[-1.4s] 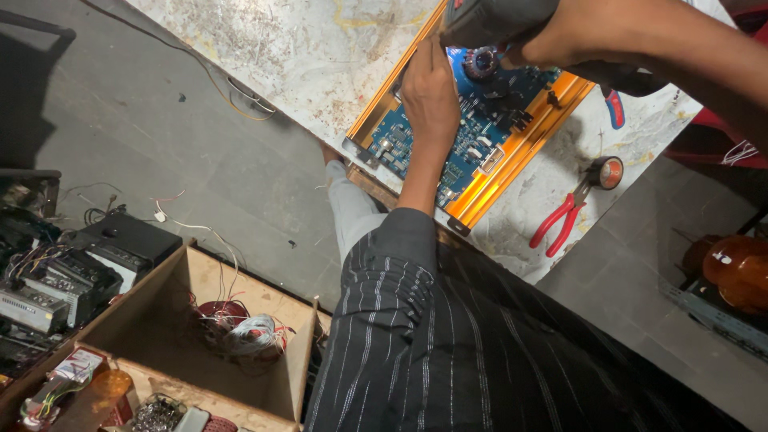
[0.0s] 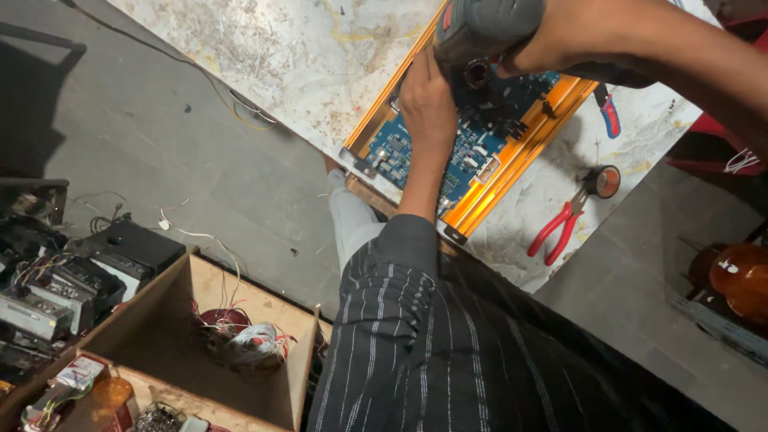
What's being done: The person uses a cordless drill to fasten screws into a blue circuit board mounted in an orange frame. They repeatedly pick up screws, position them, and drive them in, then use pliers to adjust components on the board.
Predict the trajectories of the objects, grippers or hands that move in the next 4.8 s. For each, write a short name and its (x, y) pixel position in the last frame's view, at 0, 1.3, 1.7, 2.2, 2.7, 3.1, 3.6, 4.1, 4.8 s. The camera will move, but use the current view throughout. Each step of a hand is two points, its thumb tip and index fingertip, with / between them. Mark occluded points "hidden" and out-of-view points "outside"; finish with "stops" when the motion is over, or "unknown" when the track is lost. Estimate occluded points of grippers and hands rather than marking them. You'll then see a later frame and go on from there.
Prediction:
right hand: (505, 74)/(520, 35) (504, 69)/(527, 32) (517, 60)/(550, 39) (523, 63)/(552, 41) (504, 62)/(527, 40) (504, 71)/(537, 58) (514, 70)/(528, 32) (508, 72)/(515, 44) (513, 70)/(530, 38)

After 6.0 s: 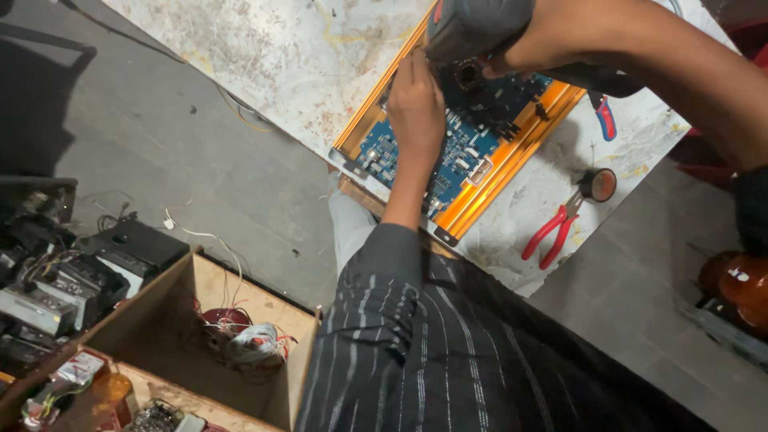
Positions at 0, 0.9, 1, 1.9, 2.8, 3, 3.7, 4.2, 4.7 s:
dark cordless drill: (482, 26) (477, 26) (477, 29) (604, 34) (583, 277) (589, 279) (616, 274) (625, 280) (609, 299)
left hand: (426, 70)/(420, 49) (426, 70)/(417, 45) (426, 69)/(418, 43) (402, 77)/(395, 61) (405, 70)/(416, 40) (415, 67)/(414, 44) (418, 61)/(414, 48) (419, 58)/(410, 52) (325, 27)/(317, 32)
right hand: (491, 73)/(501, 50) (487, 75)/(507, 48) (491, 74)/(516, 44) (561, 88)/(563, 55) (535, 268)/(558, 255) (544, 272)/(565, 257) (573, 274)/(586, 262) (578, 276)/(592, 263) (556, 290)/(581, 278)

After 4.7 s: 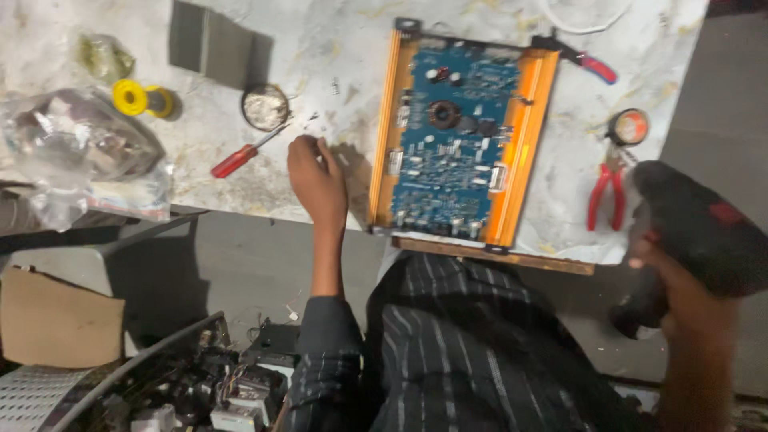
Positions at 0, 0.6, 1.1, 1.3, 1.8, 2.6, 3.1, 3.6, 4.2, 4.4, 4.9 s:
dark cordless drill: (702, 230) (640, 242) (698, 226) (742, 225) (749, 205) (732, 219) (664, 240) (658, 175) (661, 158) (667, 152) (659, 146)
small metal clamp: (330, 94) (330, 94) (330, 94) (330, 94) (330, 94) (330, 94) (349, 99) (370, 106) (408, 91) stops
left hand: (322, 139)/(319, 145) (408, 114)/(410, 113) (394, 110)/(385, 107) (391, 106)/(386, 107) (395, 100)/(394, 103) (389, 107)/(383, 104) (336, 88)/(334, 72) (369, 106)/(372, 101) (415, 112)/(408, 99) stops
right hand: (637, 244)/(660, 220) (579, 258)/(600, 233) (649, 239)/(660, 221) (687, 238)/(700, 217) (696, 228)/(713, 198) (678, 247)/(696, 220) (606, 256)/(628, 231) (601, 210)/(611, 183) (618, 196)/(621, 162) (623, 191)/(631, 158) (617, 190)/(621, 166)

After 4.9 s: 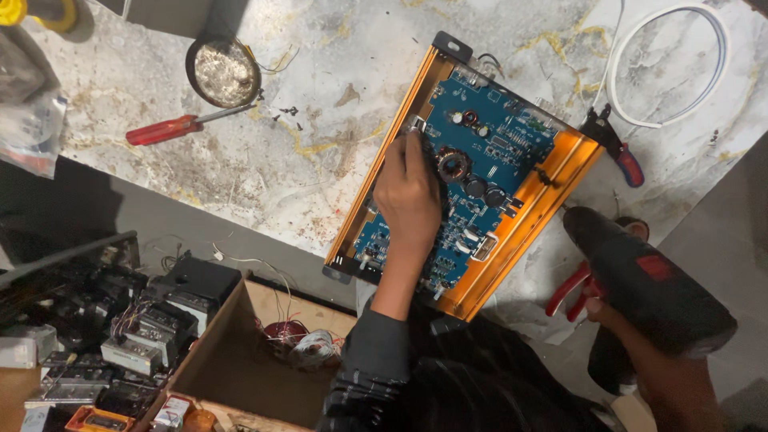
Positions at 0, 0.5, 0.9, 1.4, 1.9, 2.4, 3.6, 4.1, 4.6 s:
dark cordless drill: (650, 286) (656, 289) (658, 296) (663, 308) (683, 287) (662, 284) (556, 125) (524, 85) (500, 96)
small metal clamp: (416, 124) (415, 122) (416, 122) (416, 122) (417, 120) (417, 121) (424, 115) (424, 113) (426, 106)
left hand: (417, 155)/(414, 129) (420, 144)/(411, 126) (422, 138)/(409, 126) (419, 139)/(410, 123) (420, 138)/(408, 125) (424, 136)/(410, 126) (428, 135)/(415, 122) (436, 139)/(415, 121) (433, 126)/(420, 115)
right hand: (593, 311)/(605, 284) (598, 318)/(618, 279) (603, 322)/(620, 291) (606, 331)/(623, 304) (616, 319)/(630, 283) (606, 319)/(618, 272) (530, 185)/(529, 155) (520, 141)/(524, 99) (514, 152)/(493, 116)

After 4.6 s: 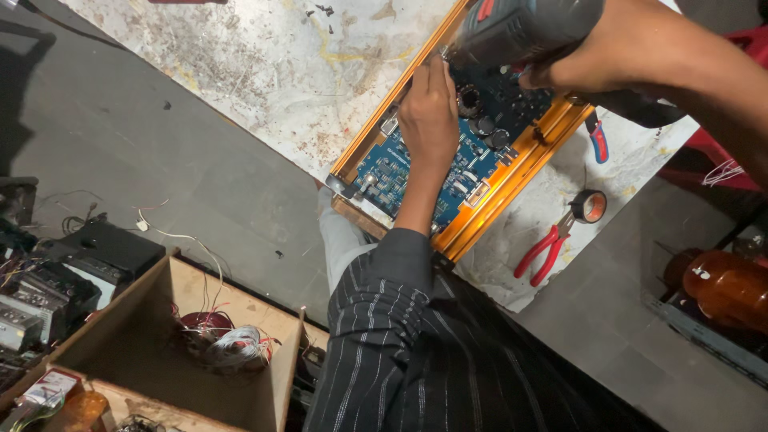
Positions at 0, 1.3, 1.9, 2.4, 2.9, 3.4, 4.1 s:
right hand: (529, 86)/(515, 52) (538, 72)/(550, 61) (540, 79)/(551, 64) (548, 75)/(548, 57) (542, 75)/(544, 55) (545, 74)/(549, 58) (554, 69)/(548, 63)

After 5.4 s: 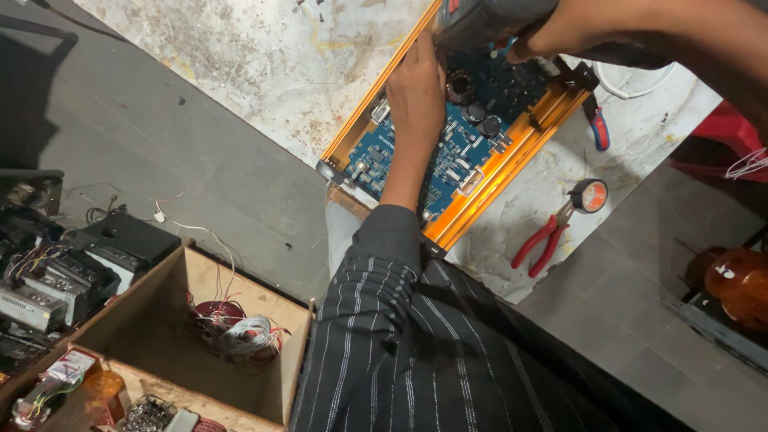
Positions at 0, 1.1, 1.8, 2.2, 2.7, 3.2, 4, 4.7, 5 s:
dark cordless drill: (502, 18) (692, 148) (518, 233) (509, 224) stops
red-handled pliers: (548, 234) (548, 234) (548, 234) (548, 234) (567, 224) (416, 134) (416, 112) (465, 103) (483, 95)
left hand: (434, 56)/(427, 33) (439, 42)/(427, 40) (422, 59)/(419, 48) (403, 41)/(403, 26) (410, 82)/(415, 44) (402, 101)/(416, 43) (405, 101)/(414, 48) (411, 88)/(421, 41) (440, 88)/(402, 5)
right hand: (527, 55)/(546, 36) (620, 189)/(640, 142) (475, 252)/(533, 227) (533, 242)/(567, 234) (541, 241)/(570, 219) (414, 126)/(428, 96) (410, 109)/(432, 77) (446, 124)/(467, 91) (478, 118)/(481, 73)

